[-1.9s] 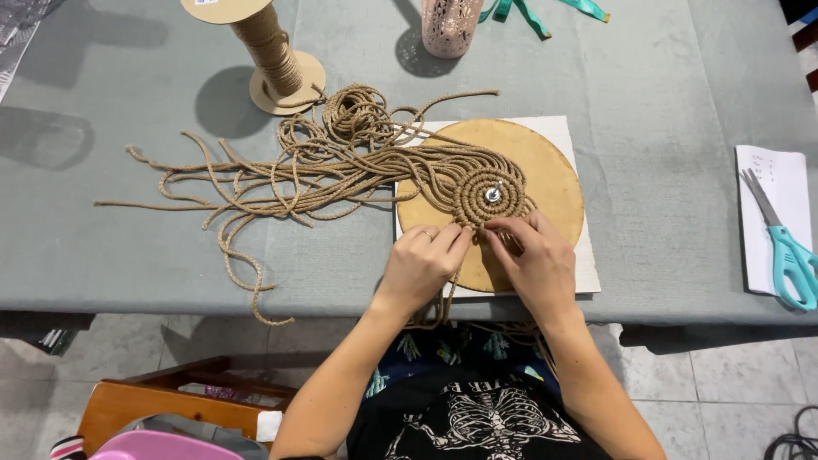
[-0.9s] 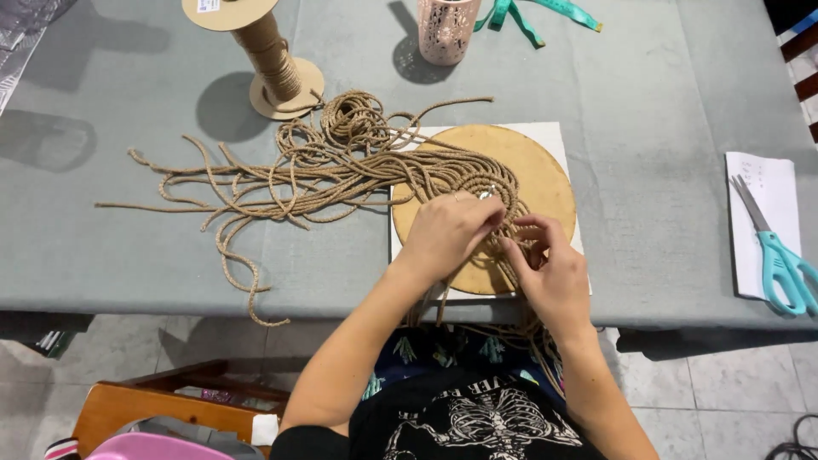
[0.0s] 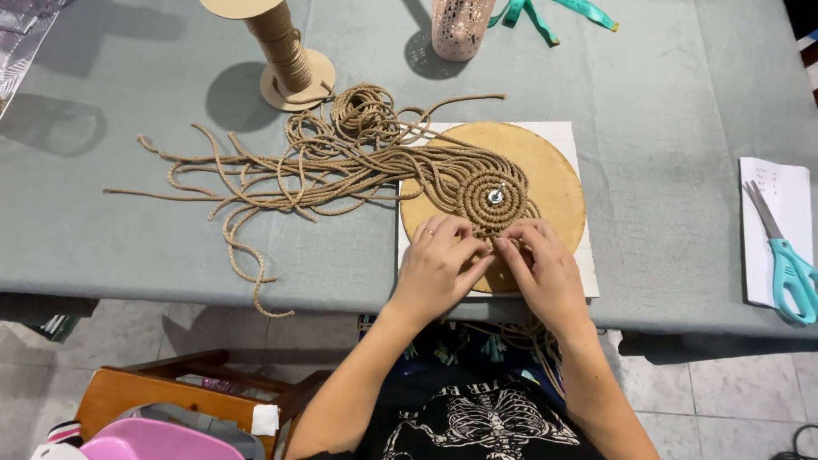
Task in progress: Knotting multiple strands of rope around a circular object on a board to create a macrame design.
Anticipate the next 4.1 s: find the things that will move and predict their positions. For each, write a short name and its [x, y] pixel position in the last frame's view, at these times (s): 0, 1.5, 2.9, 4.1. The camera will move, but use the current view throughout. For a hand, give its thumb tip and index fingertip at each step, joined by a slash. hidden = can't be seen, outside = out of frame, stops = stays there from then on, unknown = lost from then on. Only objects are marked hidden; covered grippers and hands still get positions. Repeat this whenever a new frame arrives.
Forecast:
left hand: [488, 258]/[480, 252] [479, 243]/[476, 230] [479, 234]/[470, 228] [471, 245]/[466, 240]
right hand: [500, 240]/[501, 238] [492, 238]/[493, 225] [488, 240]/[494, 231] [501, 267]/[517, 250]

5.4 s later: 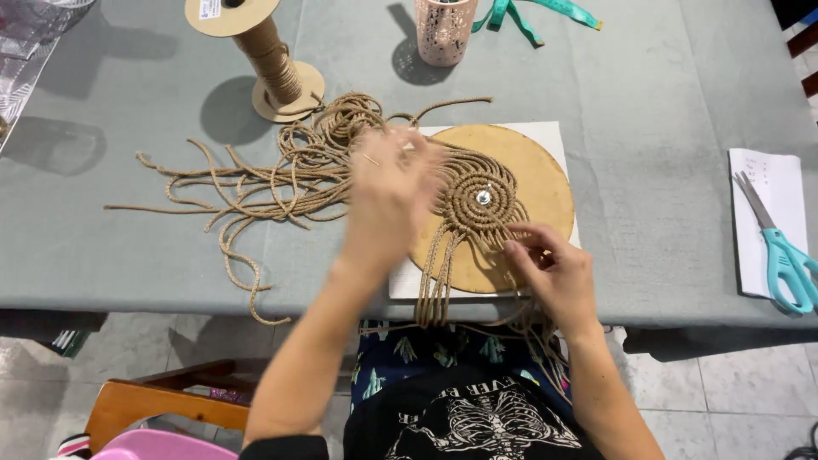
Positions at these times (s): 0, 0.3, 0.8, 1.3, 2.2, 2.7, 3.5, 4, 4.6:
left hand: [440, 172]/[435, 139] [483, 250]/[484, 240] [401, 320]/[404, 309] [481, 262]/[479, 246] [474, 243]/[470, 237] [433, 296]/[429, 295] [489, 232]/[491, 227] [486, 253]/[478, 245] [487, 285]/[471, 252]
right hand: [505, 246]/[506, 229] [497, 257]/[496, 248] [509, 249]/[509, 255] [495, 245]/[492, 243] [488, 238]/[486, 230] [483, 234]/[491, 231] [498, 247]/[498, 234] [491, 247]/[497, 228] [488, 248]/[492, 237]

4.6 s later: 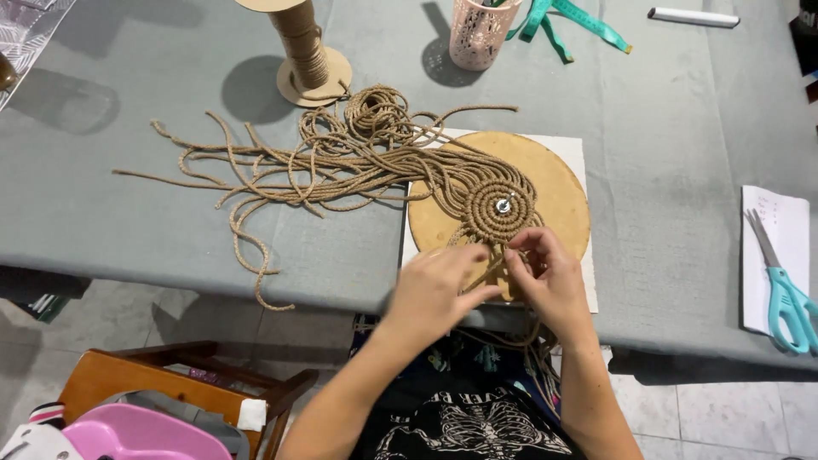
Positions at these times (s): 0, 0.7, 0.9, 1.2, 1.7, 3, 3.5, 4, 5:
left hand: [502, 291]/[490, 256] [487, 252]/[481, 245] [484, 253]/[477, 255] [487, 253]/[478, 234] [489, 252]/[477, 225] [522, 272]/[518, 242] [510, 263]/[512, 249] [365, 368]/[352, 338] [489, 250]/[496, 244]
right hand: [506, 254]/[511, 244] [503, 248]/[507, 237] [503, 241]/[512, 240] [501, 243]/[514, 240] [509, 264]/[528, 243] [527, 250]/[530, 241] [521, 264]/[516, 255] [527, 263]/[531, 244] [521, 255]/[515, 238]

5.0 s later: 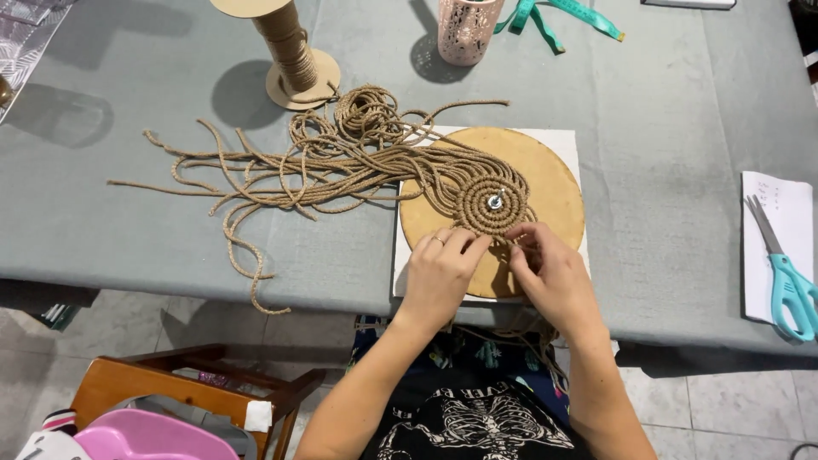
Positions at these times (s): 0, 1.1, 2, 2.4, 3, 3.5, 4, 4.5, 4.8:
left hand: [482, 245]/[488, 239] [508, 235]/[510, 221] [503, 241]/[503, 223] [502, 279]/[493, 271] [513, 275]/[504, 235] [487, 253]/[480, 241] [467, 259]/[467, 258] [491, 242]/[484, 226] [499, 265]/[490, 254]
right hand: [513, 250]/[507, 233] [537, 238]/[512, 236] [514, 250]/[513, 246] [518, 244]/[515, 249] [513, 243]/[511, 251] [509, 255]/[510, 241] [501, 238]/[509, 235] [516, 250]/[527, 238] [512, 262]/[526, 256]

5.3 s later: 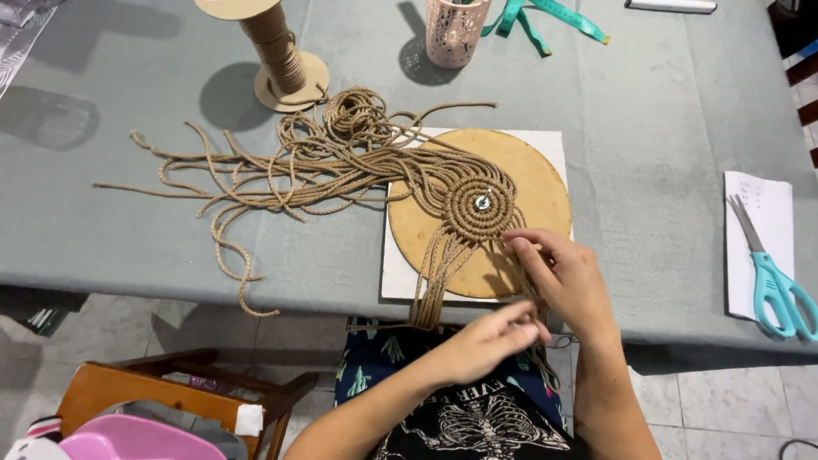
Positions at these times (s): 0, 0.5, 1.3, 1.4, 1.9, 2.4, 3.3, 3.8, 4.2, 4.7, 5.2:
left hand: [534, 330]/[550, 321] [468, 194]/[458, 187] [492, 303]/[486, 295] [501, 285]/[488, 264] [378, 365]/[357, 373] [493, 266]/[494, 251] [470, 239]/[476, 245] [465, 251]/[469, 252] [453, 316]/[451, 310] [494, 235]/[501, 233] [487, 245]/[485, 239]
right hand: [518, 244]/[504, 235] [512, 240]/[512, 228] [507, 252]/[511, 248] [504, 251]/[508, 249] [514, 246]/[514, 245] [507, 249]/[506, 249] [501, 247]/[498, 236] [494, 241]/[496, 234] [491, 241]/[500, 238] [512, 246]/[521, 225] [506, 250]/[507, 244]

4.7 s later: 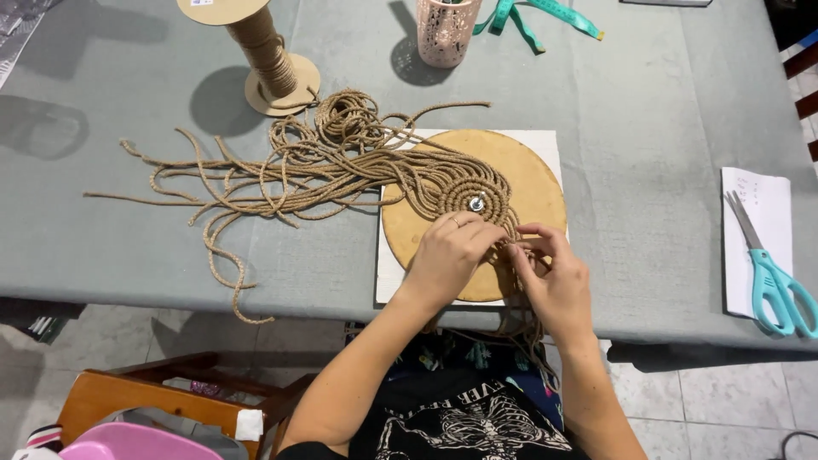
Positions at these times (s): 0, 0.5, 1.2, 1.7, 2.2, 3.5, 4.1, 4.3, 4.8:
left hand: [492, 238]/[499, 237] [485, 248]/[482, 243] [432, 395]/[410, 395] [502, 271]/[497, 243] [481, 272]/[469, 254] [479, 244]/[466, 225] [432, 284]/[402, 229] [432, 284]/[399, 226] [451, 293]/[400, 227]
right hand: [510, 250]/[519, 228] [504, 253]/[505, 247] [509, 246]/[509, 235] [502, 245]/[508, 237] [496, 250]/[498, 239] [504, 259]/[519, 251] [489, 246]/[500, 183] [475, 249]/[478, 181] [450, 244]/[494, 192]

